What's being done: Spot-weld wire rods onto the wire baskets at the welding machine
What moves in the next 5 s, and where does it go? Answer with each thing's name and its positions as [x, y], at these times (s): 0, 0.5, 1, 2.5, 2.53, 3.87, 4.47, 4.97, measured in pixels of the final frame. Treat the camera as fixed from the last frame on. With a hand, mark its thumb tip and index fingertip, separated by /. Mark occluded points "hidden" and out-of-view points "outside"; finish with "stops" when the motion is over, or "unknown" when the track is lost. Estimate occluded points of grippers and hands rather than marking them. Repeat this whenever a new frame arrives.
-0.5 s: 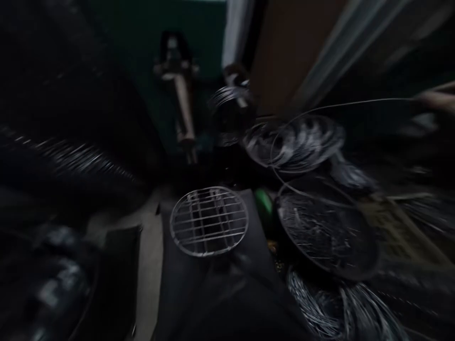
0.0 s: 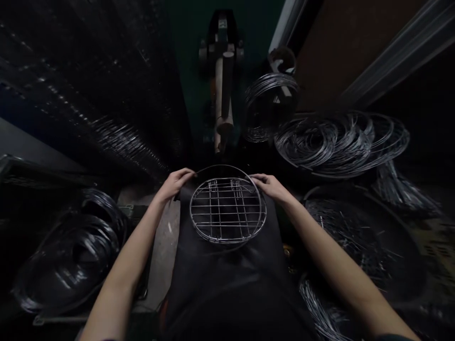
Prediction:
small bunch of short wire rods: hidden hidden hidden hidden hidden [333, 225] [342, 211] [331, 214]
left hand: [195, 174]/[197, 176] [194, 191]/[196, 187] [196, 205]/[195, 198] [194, 204]/[192, 196] [195, 204]/[194, 196] [203, 188]/[197, 173] unknown
right hand: [251, 178]/[246, 178] [267, 208]/[262, 205] [264, 206]/[262, 201] [269, 199]/[265, 194] [268, 199]/[264, 194] [325, 221]/[321, 220] [326, 208]/[329, 208] [329, 214]/[332, 214]

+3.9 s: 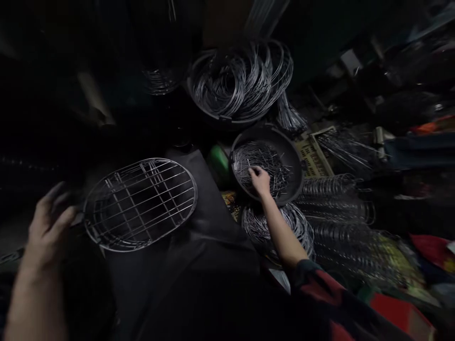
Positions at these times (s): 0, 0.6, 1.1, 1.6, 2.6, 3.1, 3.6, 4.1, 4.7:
oval wire basket: [141, 204] [141, 204] [147, 198] [153, 193] [138, 197] [124, 174] [130, 177] [124, 171] [125, 164]
small bunch of short wire rods: [251, 170] [255, 154] [249, 160] [218, 180] [136, 207] [121, 184] [128, 186] [124, 181] [126, 174]
right hand: [245, 169]/[243, 168] [245, 157]/[247, 155] [248, 160]/[250, 159] [215, 183]/[215, 181] [146, 214]/[133, 211] [129, 194]/[119, 191] [134, 194]/[125, 192] [134, 190]/[122, 188] [136, 183]/[121, 181]

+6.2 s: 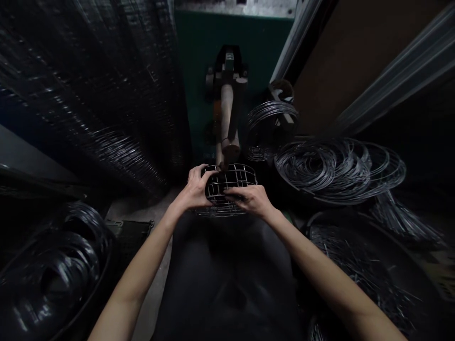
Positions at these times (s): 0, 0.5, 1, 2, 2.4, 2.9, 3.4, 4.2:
oval wire basket: [229, 189] [227, 180] [225, 181] [223, 171] [220, 191] [229, 195] [228, 190] [227, 185]
left hand: [214, 202]/[218, 172] [214, 191]/[216, 162] [213, 190]/[216, 161] [204, 186]/[185, 157] [206, 205]/[187, 166] [219, 210]/[218, 183] [220, 206]/[217, 177] [219, 193]/[215, 166]
right hand: [228, 195]/[224, 191] [232, 182]/[228, 178] [235, 181]/[231, 180] [278, 206]/[267, 208] [263, 229]/[259, 217] [231, 209]/[223, 199] [232, 201]/[223, 192] [230, 186]/[223, 180]

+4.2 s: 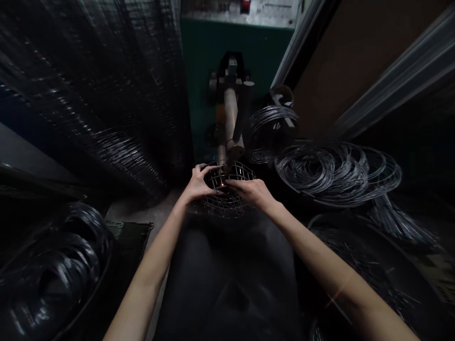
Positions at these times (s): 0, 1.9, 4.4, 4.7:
oval wire basket: [229, 188] [226, 197] [225, 184] [224, 179]
left hand: [221, 195]/[217, 169] [218, 213]/[197, 175] unknown
right hand: [232, 188]/[225, 182] [308, 230]/[305, 225] [234, 179]/[235, 179] [232, 171]/[232, 171]

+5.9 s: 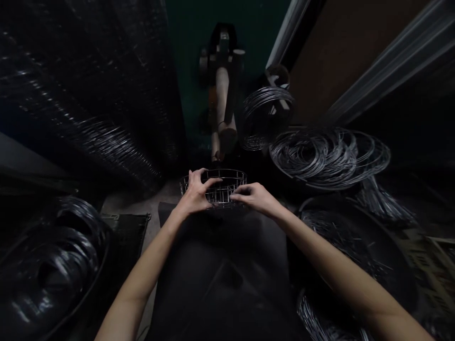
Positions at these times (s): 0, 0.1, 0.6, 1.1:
oval wire basket: [215, 189] [216, 187] [217, 180] [215, 179]
left hand: [217, 204]/[220, 179] [219, 203]/[221, 177] [216, 195]/[215, 166] [216, 191]/[213, 163]
right hand: [230, 197]/[231, 199] [228, 196]/[227, 192] [228, 189]/[220, 183] [225, 184]/[219, 178]

